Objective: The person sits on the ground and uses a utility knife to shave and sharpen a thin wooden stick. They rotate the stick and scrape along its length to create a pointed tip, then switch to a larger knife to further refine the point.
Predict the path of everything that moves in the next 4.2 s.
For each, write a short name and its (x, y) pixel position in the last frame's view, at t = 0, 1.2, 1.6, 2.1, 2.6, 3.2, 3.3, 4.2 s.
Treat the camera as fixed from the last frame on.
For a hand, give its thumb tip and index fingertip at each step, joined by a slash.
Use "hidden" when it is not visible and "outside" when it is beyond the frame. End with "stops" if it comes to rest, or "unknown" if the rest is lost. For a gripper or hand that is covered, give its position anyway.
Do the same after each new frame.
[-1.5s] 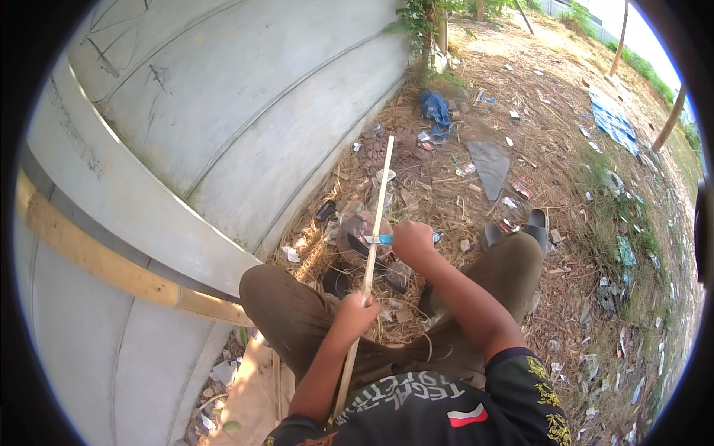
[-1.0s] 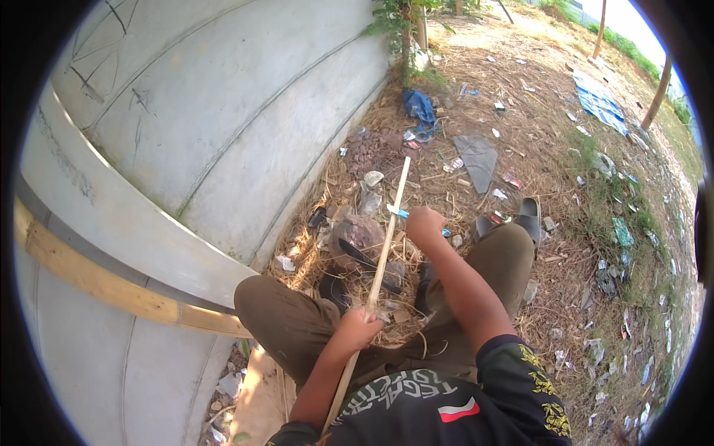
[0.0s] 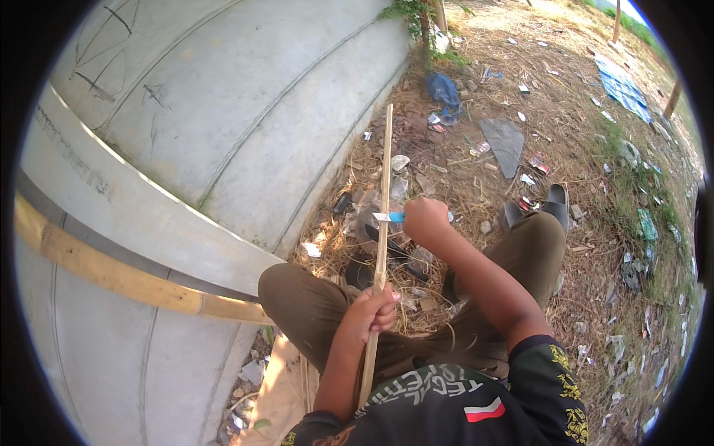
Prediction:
thin bamboo stick: (382, 262) (394, 249) (441, 231) (391, 241) (390, 233) (393, 233) (392, 234) (404, 235)
blue utility knife: (398, 217) (440, 175) (498, 151) (402, 225) (412, 222) (410, 202) (409, 202) (417, 207)
left hand: (396, 292)/(379, 300) (405, 286)/(397, 295) (421, 286)/(417, 300) (389, 267)/(394, 290) (386, 271)/(392, 295) (390, 275)/(396, 299) (390, 273)/(396, 298) (399, 275)/(402, 300)
right hand: (411, 219)/(415, 222) (417, 167)/(422, 183) (481, 137)/(473, 149) (399, 230)/(406, 227) (414, 225)/(422, 228) (422, 203)/(424, 206) (421, 204)/(422, 206) (430, 213)/(431, 216)

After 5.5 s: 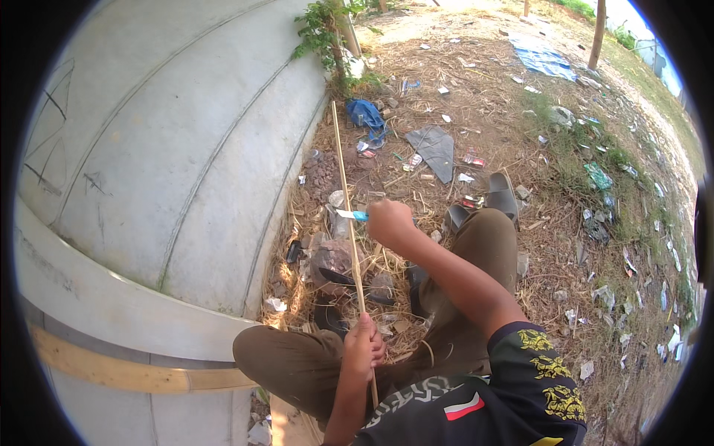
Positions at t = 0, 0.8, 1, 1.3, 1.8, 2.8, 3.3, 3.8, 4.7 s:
thin bamboo stick: (356, 268) (332, 273) (340, 275) (338, 275) (356, 274) (347, 270) (342, 275) (360, 276) (399, 267)
blue utility knife: (363, 216) (347, 265) (349, 258) (352, 258) (362, 213) (358, 231) (351, 239) (368, 216) (412, 160)
left hand: (360, 312)/(371, 334) (340, 312)/(354, 333) (349, 314)/(360, 334) (348, 313)/(358, 334) (361, 317)/(370, 337) (357, 314)/(366, 335) (355, 314)/(365, 336) (366, 313)/(375, 334) (397, 320)/(399, 344)
right hand: (378, 225)/(378, 226) (349, 270)/(354, 269) (357, 265)/(361, 264) (366, 260)/(369, 261) (374, 220)/(376, 222) (367, 237)/(370, 238) (363, 236)/(364, 238) (379, 220)/(380, 222) (417, 169)/(418, 170)

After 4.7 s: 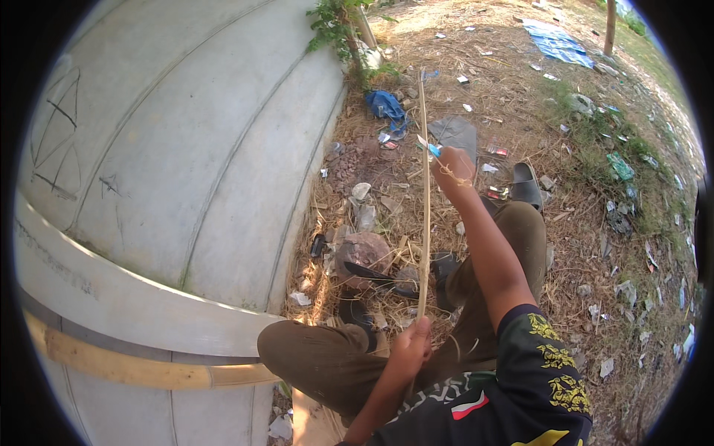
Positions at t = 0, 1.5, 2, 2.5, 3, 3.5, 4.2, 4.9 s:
thin bamboo stick: (425, 262) (374, 273) (380, 295) (396, 345) (346, 338) (356, 330) (380, 282) (371, 300)
blue utility knife: (435, 152) (397, 214) (392, 238) (441, 182) (367, 302) (388, 247) (387, 224) (375, 268)
left hand: (423, 317)/(425, 341) (376, 280)/(374, 290) (386, 310)/(380, 312) (384, 398)/(376, 397) (363, 389)/(361, 398) (360, 383)/(375, 391) (401, 296)/(391, 304) (387, 307)/(373, 317)
right hand: (440, 161)/(441, 162) (401, 219)/(408, 217) (407, 235)/(409, 235) (452, 186)/(451, 185) (385, 300)/(386, 294) (359, 232)/(367, 249) (386, 236)/(394, 231) (386, 258)/(388, 255)

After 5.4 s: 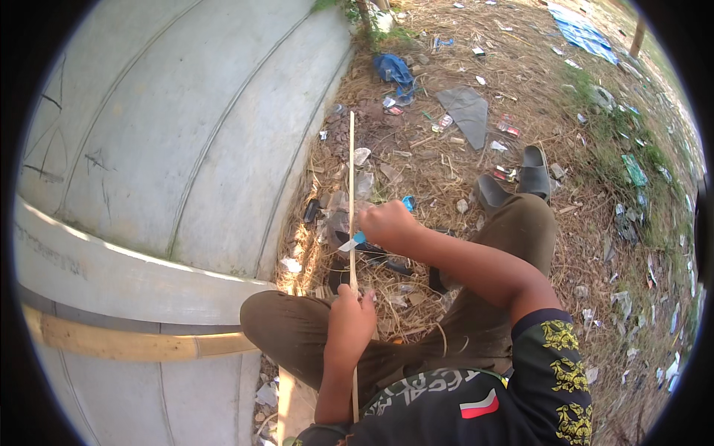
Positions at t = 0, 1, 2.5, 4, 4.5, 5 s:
thin bamboo stick: (354, 275) (352, 283) (372, 261) (371, 275) (372, 274) (381, 279)
blue utility knife: (360, 237) (359, 225) (385, 215) (386, 241) (388, 243) (398, 205)
left hand: (371, 293)/(356, 300) (365, 317)/(356, 327) (376, 268)/(384, 278) (377, 280)/(373, 283) (380, 280)/(374, 286) (385, 281)/(381, 289)
right hand: (373, 226)/(376, 224) (376, 216)/(378, 214) (393, 213)/(398, 211) (390, 241)/(396, 238) (391, 244)/(399, 241) (408, 206)/(412, 204)

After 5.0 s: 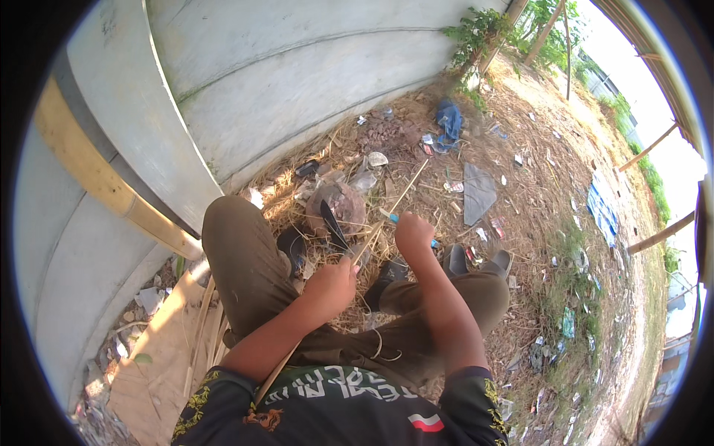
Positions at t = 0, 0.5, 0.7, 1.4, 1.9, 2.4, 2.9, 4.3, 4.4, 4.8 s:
thin bamboo stick: (354, 264) (350, 262) (358, 263) (399, 308) (405, 330) (403, 330) (401, 323) (409, 328) stops
blue utility knife: (395, 219) (393, 217) (404, 214) (428, 332) (413, 340) (411, 343) (404, 340) (411, 342) stops
left hand: (357, 268)/(346, 272) (355, 266)/(342, 273) (365, 269)/(351, 275) (388, 322)/(377, 322) (390, 338)/(377, 334) (388, 340)/(379, 335) (382, 334)/(368, 332) (398, 335)/(383, 335) (398, 335)/(383, 334) (390, 340)/(373, 339)
right hand: (403, 225)/(406, 225) (398, 227)/(399, 230) (403, 223)/(409, 227) (426, 341)/(431, 342) (406, 348)/(417, 358) (403, 352)/(417, 360) (397, 346)/(411, 355) (406, 349)/(418, 359) stops

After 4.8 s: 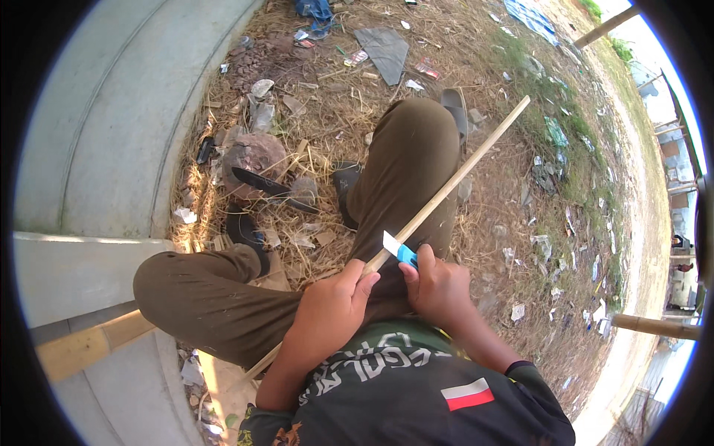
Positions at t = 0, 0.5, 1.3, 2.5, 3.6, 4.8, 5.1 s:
thin bamboo stick: (386, 252) (367, 278) (331, 312) (373, 277) (380, 263) (370, 279) (359, 295)
blue utility knife: (406, 255) (403, 260) (394, 272) (428, 232) (412, 255) (400, 264) (400, 264)
left hand: (376, 275)/(359, 282) (355, 306)/(339, 312) (290, 372)/(270, 385) (370, 288)/(361, 305) (383, 268)/(375, 287) (371, 289)/(361, 303) (362, 304)/(351, 318)
right hand: (403, 265)/(423, 267) (398, 270)/(420, 272) (385, 280)/(411, 281) (410, 247)/(432, 257) (404, 266)/(435, 268) (392, 274)/(425, 272) (389, 274)/(423, 273)

